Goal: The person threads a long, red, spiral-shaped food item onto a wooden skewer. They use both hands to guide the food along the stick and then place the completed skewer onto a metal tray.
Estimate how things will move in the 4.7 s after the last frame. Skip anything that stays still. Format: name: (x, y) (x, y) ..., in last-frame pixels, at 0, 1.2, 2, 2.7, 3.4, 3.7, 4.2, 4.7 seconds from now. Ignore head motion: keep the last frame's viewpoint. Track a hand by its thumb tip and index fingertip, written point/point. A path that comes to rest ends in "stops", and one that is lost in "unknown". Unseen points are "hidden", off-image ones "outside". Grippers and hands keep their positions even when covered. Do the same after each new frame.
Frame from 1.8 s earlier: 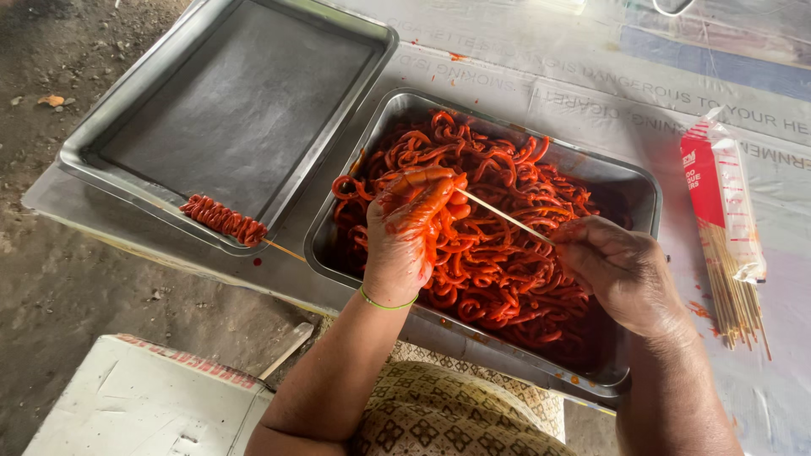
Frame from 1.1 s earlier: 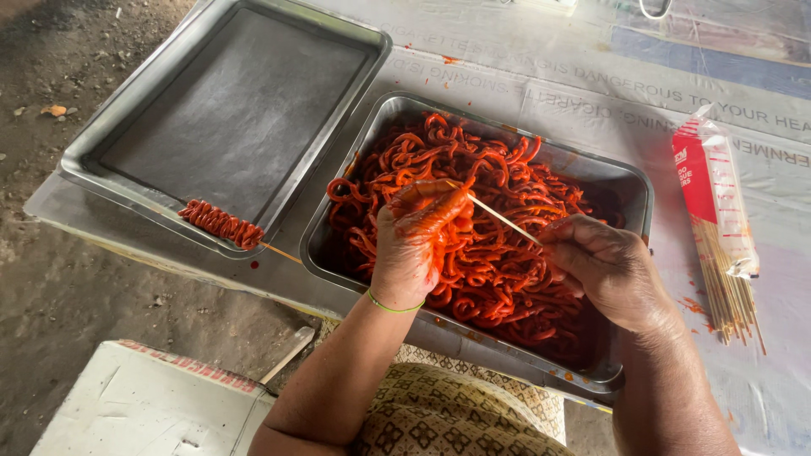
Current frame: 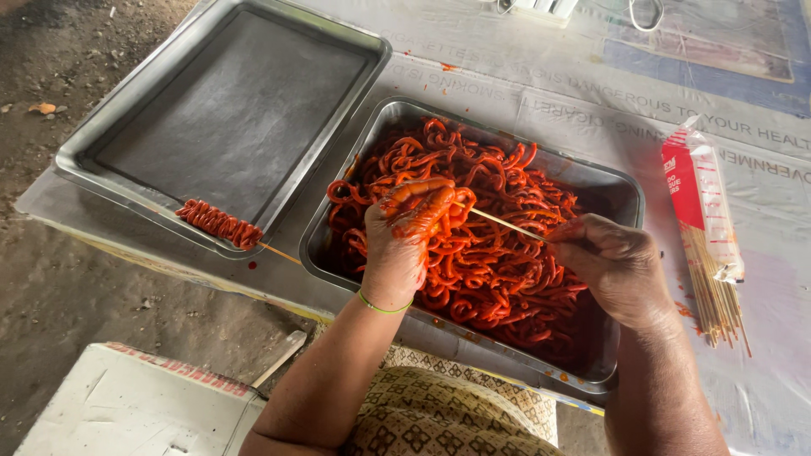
wooden skewer: (512, 227) (522, 221) (522, 213) (520, 217) (526, 213) (533, 201) (524, 208) (526, 208)
long red marinated food strand: (463, 203) (476, 204) (489, 192) (476, 203) (484, 194) (496, 185) (480, 192) (478, 187)
left hand: (443, 197)/(446, 184) (445, 194)/(448, 183) (465, 207)/(475, 192) (443, 192)/(447, 182) (466, 196)/(480, 181) (459, 197)/(467, 185) (443, 183)/(446, 172) (458, 188)/(466, 179)
right hand: (555, 250)/(553, 240) (558, 243)/(557, 232) (568, 239)/(557, 230) (566, 240)/(567, 229) (564, 236)/(565, 224) (586, 222)/(577, 219) (577, 229)/(579, 221) (569, 230)/(571, 225)

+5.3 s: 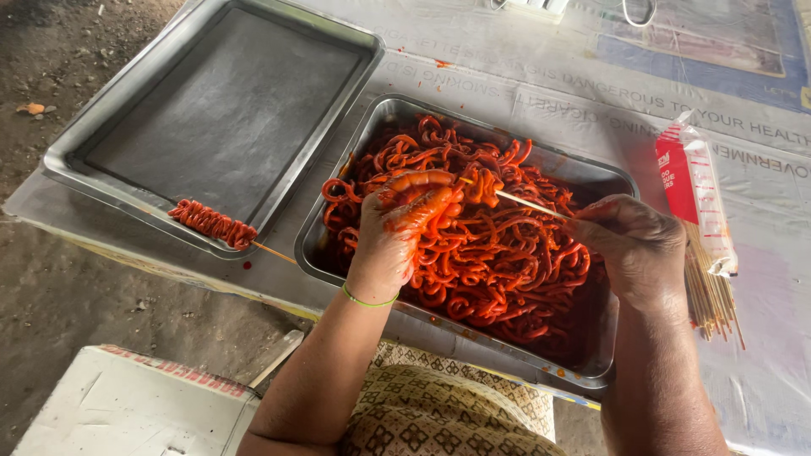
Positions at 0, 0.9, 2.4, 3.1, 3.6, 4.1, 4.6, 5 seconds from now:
wooden skewer: (522, 201) (517, 208) (513, 208) (510, 204) (515, 210) (533, 185) (565, 170) (584, 162)
long red marinated food strand: (479, 187) (469, 190) (463, 195) (468, 186) (499, 202) (519, 178) (552, 162) (568, 155)
left hand: (442, 191)/(446, 180) (442, 190)/(443, 176) (434, 181)/(435, 167) (446, 179)/(448, 159) (494, 203)/(505, 187) (436, 226)/(448, 179) (472, 193)/(480, 162) (450, 260)/(466, 228)
right hand: (575, 227)/(580, 217) (562, 232)/(567, 219) (562, 231)/(565, 220) (556, 230)/(558, 221) (558, 236)/(558, 227) (578, 219)/(580, 211) (610, 210)/(611, 204) (623, 206)/(628, 202)

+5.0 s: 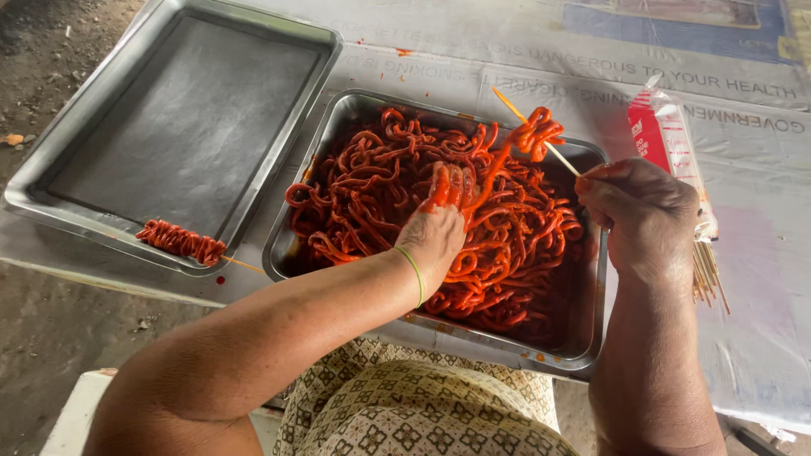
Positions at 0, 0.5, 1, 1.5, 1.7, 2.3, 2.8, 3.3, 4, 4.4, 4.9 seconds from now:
wooden skewer: (545, 143) (539, 156) (486, 195) (491, 186) (487, 188) (493, 185) (487, 182) (484, 191) (478, 184) (492, 166) (486, 184)
long red marinated food strand: (531, 137) (522, 151) (464, 187) (471, 180) (465, 183) (467, 179) (463, 173) (458, 188) (449, 176) (466, 156) (454, 177)
left hand: (425, 255)/(440, 221) (433, 211)/(428, 207) (460, 192)/(464, 174) (419, 175)/(428, 174) (408, 173)/(415, 163) (394, 170)/(397, 155) (421, 183)/(431, 172) (394, 169)/(401, 159) (415, 165)/(426, 156) (405, 177)/(418, 165) (396, 167)/(398, 153)
right hand: (589, 185)/(593, 181) (588, 190)/(586, 186) (536, 216)/(528, 208) (547, 207)/(544, 199) (543, 209)/(544, 199) (548, 206)/(550, 196) (545, 206)/(538, 196) (544, 210)/(547, 199) (529, 212)/(533, 202) (547, 199)/(546, 189) (544, 205)/(547, 194)

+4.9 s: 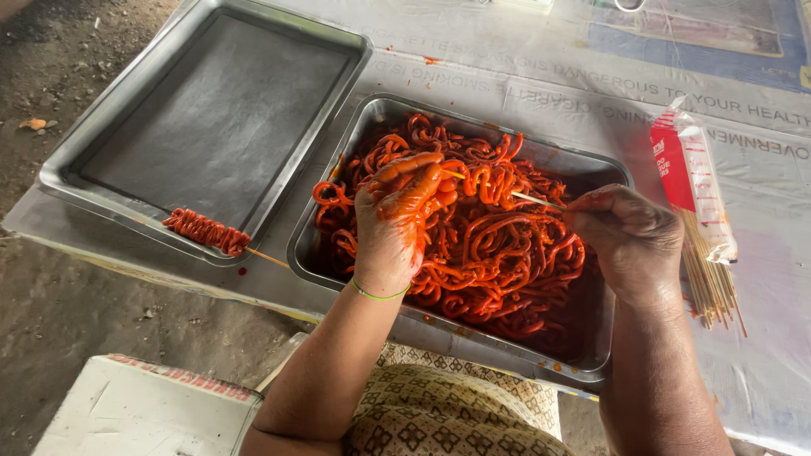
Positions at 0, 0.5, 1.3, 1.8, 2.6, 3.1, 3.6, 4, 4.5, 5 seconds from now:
wooden skewer: (513, 194) (513, 189) (512, 197) (516, 191) (509, 189) (495, 192) (486, 190) (490, 190) (481, 186) (477, 185)
long red marinated food strand: (488, 185) (490, 179) (487, 191) (485, 182) (488, 178) (473, 176) (497, 196) (507, 195) stops
left hand: (432, 172)/(435, 159) (449, 171)/(454, 160) (440, 167)/(442, 161) (431, 169)/(437, 158) (460, 170)/(464, 159) (472, 175)/(469, 163) (515, 201)/(520, 186) (461, 169)/(475, 161) (507, 206)/(507, 180) (495, 191)/(500, 173)
right hand: (571, 218)/(575, 207) (570, 217)/(574, 208) (578, 215)/(582, 204) (585, 211)/(588, 203) (570, 215)/(572, 208) (550, 228)/(548, 222) stops

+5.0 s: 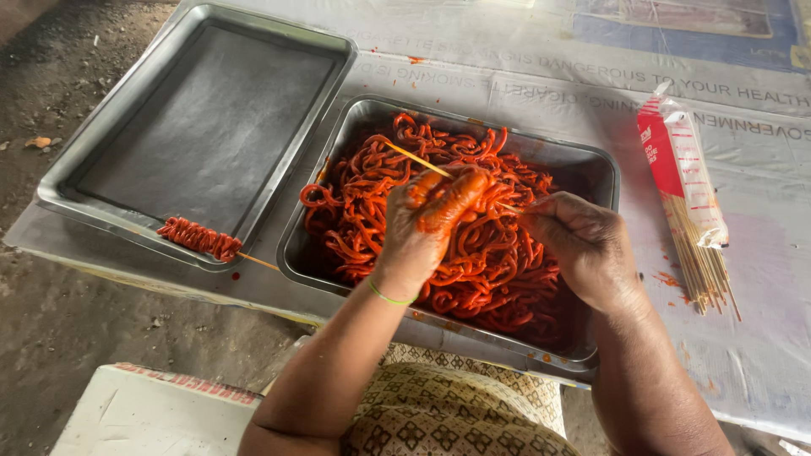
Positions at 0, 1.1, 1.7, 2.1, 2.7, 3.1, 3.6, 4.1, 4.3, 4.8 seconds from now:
wooden skewer: (456, 179) (595, 98) (579, 99) (593, 97) (591, 95) (582, 100) (504, 158) (470, 193) stops
long red marinated food strand: (482, 190) (601, 114) (590, 120) (602, 117) (601, 117) (593, 123) (521, 169) (502, 199) stops
long red marinated food strand: hidden hidden hidden hidden hidden (398, 167) (417, 163) (398, 190) stops
left hand: (472, 184)/(476, 166) (307, 148)/(310, 135) (440, 212)/(467, 209) (363, 154)/(371, 156) (359, 162)/(375, 155) (386, 187)/(382, 200) (416, 166)/(429, 146) (380, 168)/(403, 164) stops
right hand: (531, 223)/(525, 217) (623, 172)/(621, 169) (617, 174)/(610, 172) (626, 170)/(622, 170) (625, 174)/(620, 170) (618, 176)/(615, 175) (566, 203)/(556, 196) (548, 217)/(543, 211) stops

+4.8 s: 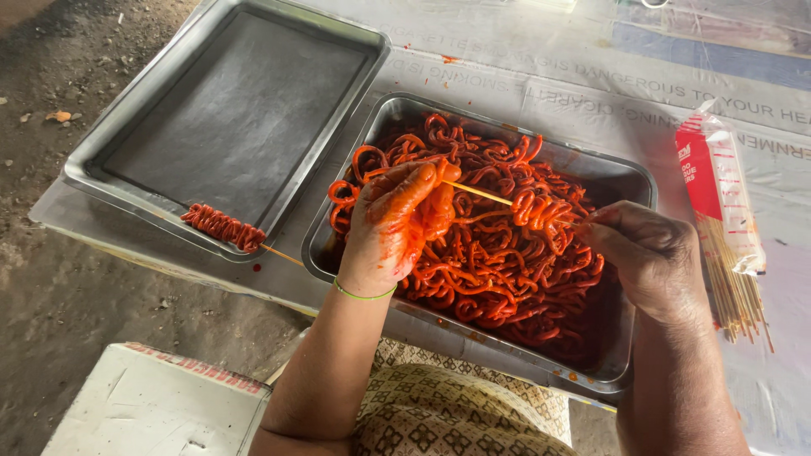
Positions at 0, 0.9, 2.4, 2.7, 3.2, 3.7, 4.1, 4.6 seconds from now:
wooden skewer: (511, 203) (510, 198) (516, 195) (508, 201) (517, 205) (519, 197) (519, 194) (530, 186)
long red marinated food strand: (542, 212) (539, 207) (543, 203) (532, 210) (542, 210) (547, 201) (544, 201) (557, 195)
long red marinated food strand: (438, 198) (446, 192) (458, 189) (457, 188) (463, 197) (459, 189) (465, 183) (481, 176)
left hand: (423, 170)/(450, 174) (438, 179)/(448, 163) (433, 180)/(438, 167) (452, 183)/(452, 175) (437, 184)/(442, 173) (431, 176)/(435, 163) (447, 173)/(452, 161) (457, 193)/(466, 178)
right hand: (589, 231)/(586, 228) (581, 230)/(578, 227) (584, 222)/(592, 214) (573, 231)/(573, 226) (590, 225)/(591, 213) (594, 220)/(598, 210) (588, 220)/(592, 211) (612, 213)/(607, 202)

